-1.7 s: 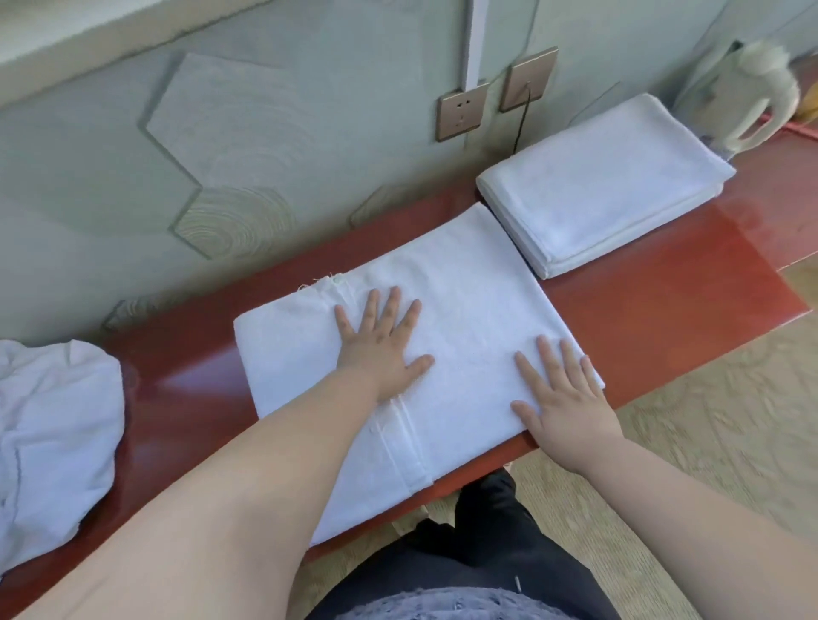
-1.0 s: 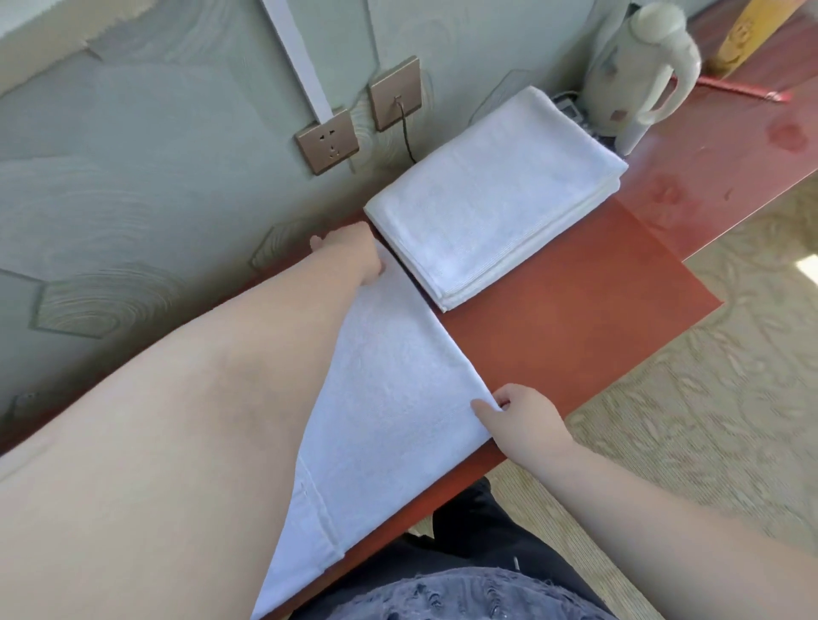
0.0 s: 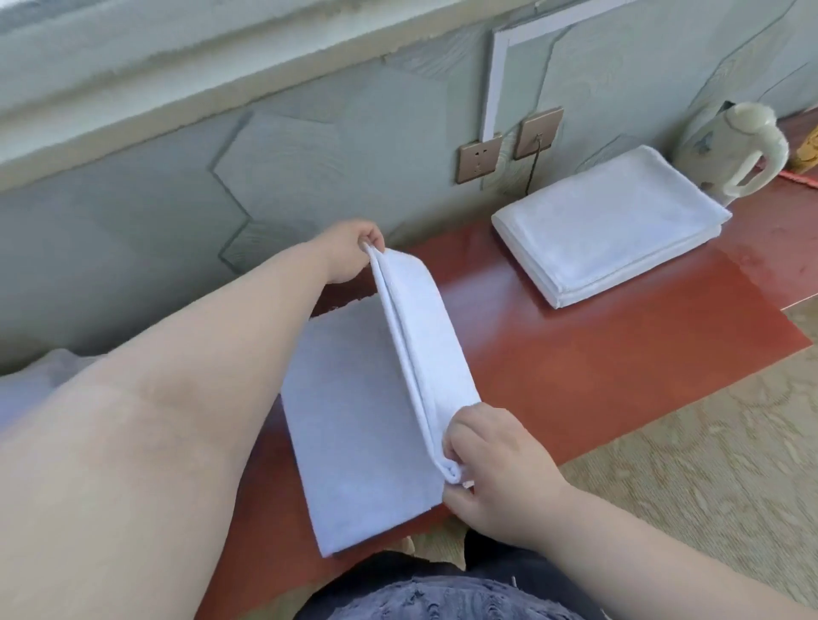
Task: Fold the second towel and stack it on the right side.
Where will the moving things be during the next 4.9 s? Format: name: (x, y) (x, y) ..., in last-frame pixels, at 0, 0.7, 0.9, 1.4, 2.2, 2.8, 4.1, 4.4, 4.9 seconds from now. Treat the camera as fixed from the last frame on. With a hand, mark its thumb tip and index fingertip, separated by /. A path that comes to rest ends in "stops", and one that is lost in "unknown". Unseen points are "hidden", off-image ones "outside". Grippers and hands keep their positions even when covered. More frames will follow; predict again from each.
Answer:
folded white towel: (390, 390) (402, 381) (405, 384) (393, 396) (389, 418) (353, 385) (501, 266) (555, 239) (552, 265)
left hand: (357, 250)/(379, 257) (271, 336)/(256, 319) (280, 357)/(244, 340) (353, 400)/(338, 357) (298, 356)/(276, 341) (250, 464)/(224, 483) (442, 241)/(449, 252) (538, 193)/(541, 204) (542, 231)/(538, 243)
right hand: (461, 480)/(464, 464) (348, 542)/(333, 545) (356, 556)/(339, 552) (377, 516)/(379, 458) (393, 393)/(410, 341) (393, 378)/(427, 345) (626, 196)/(622, 195) (708, 137)/(701, 140) (696, 178)/(688, 183)

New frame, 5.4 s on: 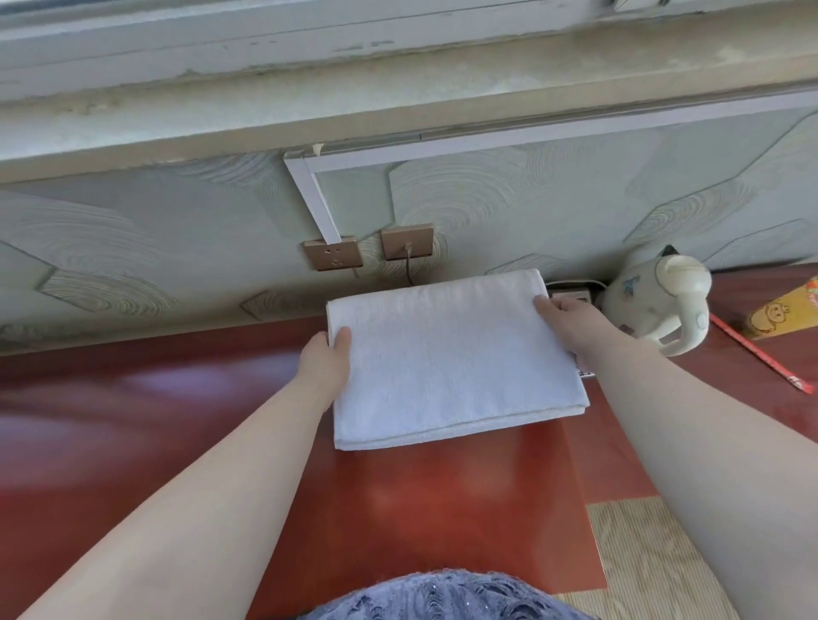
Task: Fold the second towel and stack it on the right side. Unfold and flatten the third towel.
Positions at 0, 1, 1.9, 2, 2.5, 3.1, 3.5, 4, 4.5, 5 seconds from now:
folded white towel: (451, 358) (446, 354) (470, 325) stops
left hand: (344, 324)/(346, 343) (407, 345)/(373, 299) (215, 426)/(193, 380) (154, 445)/(136, 401) outside outside outside outside outside outside
right hand: (535, 290)/(535, 321) (480, 323)/(501, 278) (353, 383)/(386, 331) (305, 390)/(337, 336) outside outside outside outside outside (11, 471)/(20, 472)

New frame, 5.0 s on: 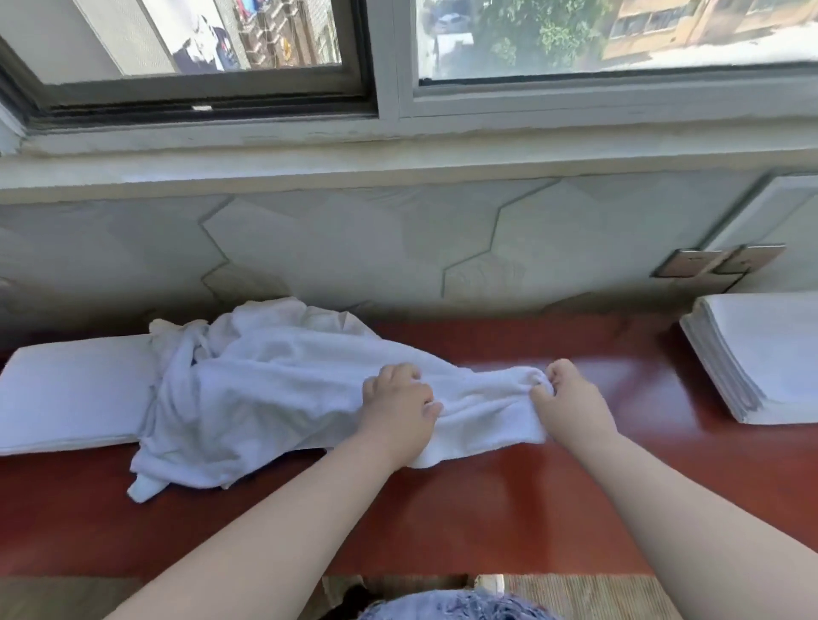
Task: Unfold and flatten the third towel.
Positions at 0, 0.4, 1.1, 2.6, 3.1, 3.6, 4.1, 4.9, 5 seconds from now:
large white bath towel: (332, 396) (342, 406) (321, 404) (443, 429) (423, 436) (420, 439) (453, 437) (415, 440) (411, 442)
left hand: (434, 394)/(427, 405) (413, 430)/(399, 447) (214, 368)/(211, 351) (419, 458)/(427, 451) (379, 461)/(341, 459) (291, 446)/(280, 456) (386, 400)/(370, 419) (297, 440)/(299, 444) (290, 430)/(292, 436)
right hand: (543, 387)/(549, 388) (481, 428)/(474, 411) (279, 363)/(290, 334) (541, 477)/(572, 473) (473, 465)/(470, 417) (467, 429)/(475, 420) (594, 483)/(614, 482) (447, 381)/(449, 367) (442, 380)/(444, 369)

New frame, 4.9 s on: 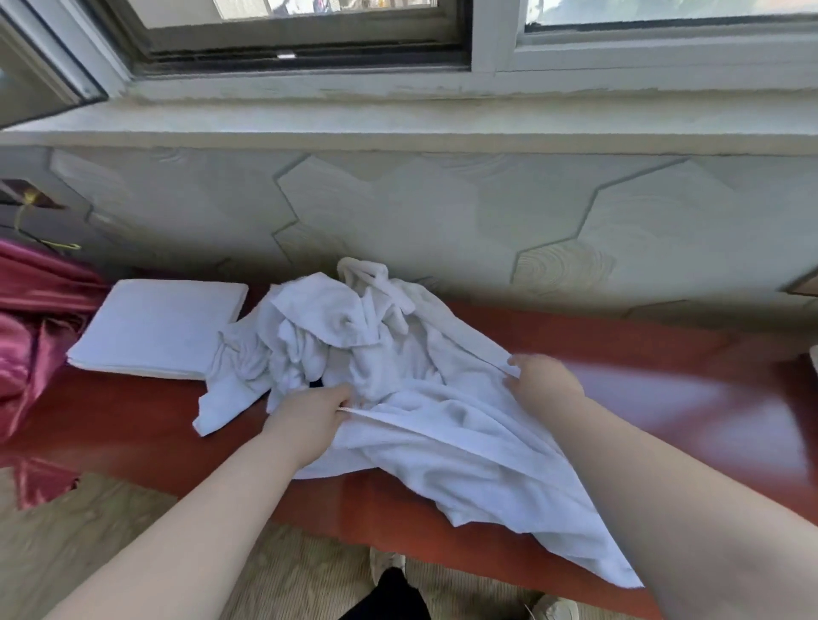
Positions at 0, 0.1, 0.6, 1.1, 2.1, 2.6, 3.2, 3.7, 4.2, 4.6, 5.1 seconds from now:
large white bath towel: (460, 428) (452, 429) (481, 429) (490, 450) (484, 453) (476, 452) (487, 459) (517, 471) (490, 446) (488, 434) (503, 436)
left hand: (344, 409)/(345, 413) (338, 399)/(339, 405) (403, 349)/(415, 357) (436, 367)/(445, 376) (445, 378)/(456, 390) (433, 365)/(441, 373) (466, 324)/(466, 326) (500, 301)/(495, 303) (408, 275)/(426, 278) (320, 297)/(330, 296) (327, 297)/(336, 293)
right hand: (504, 376)/(509, 360) (499, 373)/(503, 361) (575, 364)/(569, 369) (539, 408)/(546, 392) (481, 393)/(499, 415) (474, 361)/(481, 373) (478, 333)/(468, 336) (520, 319)/(516, 321) (552, 426)/(552, 417) (704, 455)/(703, 452) (698, 437)/(695, 450)

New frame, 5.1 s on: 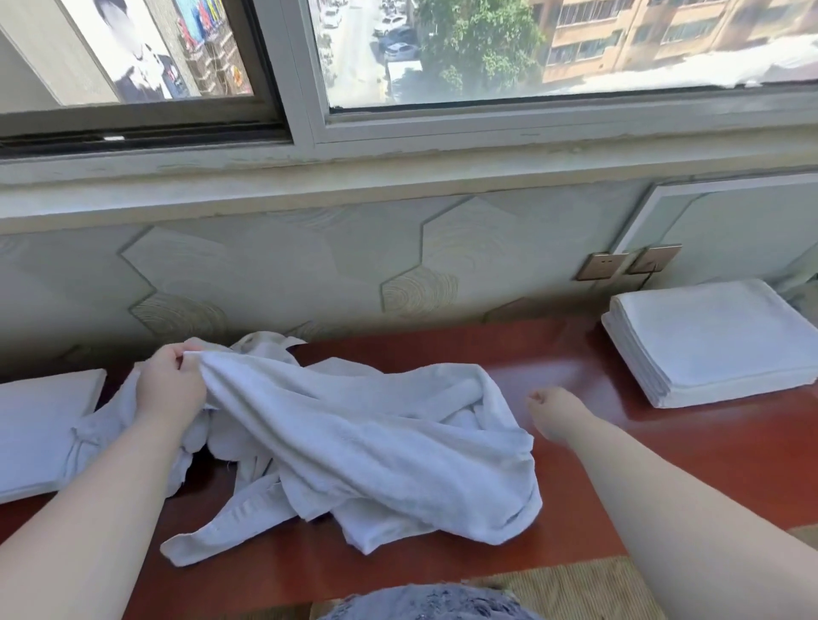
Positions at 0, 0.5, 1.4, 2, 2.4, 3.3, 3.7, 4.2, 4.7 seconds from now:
large white bath towel: (390, 447) (380, 446) (421, 437) outside outside hidden hidden outside outside
left hand: (190, 358)/(202, 353) (201, 388)/(216, 382) (118, 364)/(134, 357) outside unknown
right hand: (534, 402)/(533, 412) (500, 409)/(503, 423) (646, 315)/(637, 296) outside unknown

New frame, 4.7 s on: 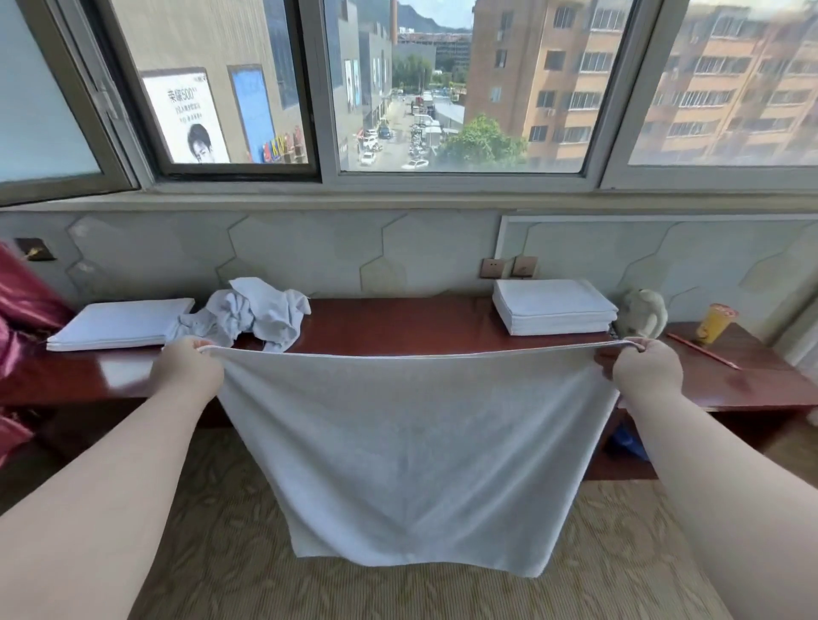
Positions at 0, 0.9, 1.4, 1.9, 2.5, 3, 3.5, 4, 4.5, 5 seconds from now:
large white bath towel: (415, 454) (424, 317) (409, 325) (400, 339) (407, 333) (410, 337) (404, 338) (420, 335) (432, 339) (413, 337)
left hand: (204, 356)/(213, 350) (326, 293)/(312, 279) (348, 292)/(327, 277) (352, 304)/(329, 296) (385, 314)/(378, 302) (380, 315)/(371, 304) (362, 305)/(355, 296) (420, 316)/(413, 301) (419, 312)/(416, 298) (362, 337)/(352, 323)
right hand: (630, 349)/(617, 343) (492, 291)/(520, 268) (463, 289)/(487, 270) (452, 303)/(471, 296) (427, 303)/(434, 295) (430, 310)/(436, 299) (431, 302)/(437, 295) (426, 299)/(428, 293) (457, 308)/(466, 299) (452, 312)/(458, 304)

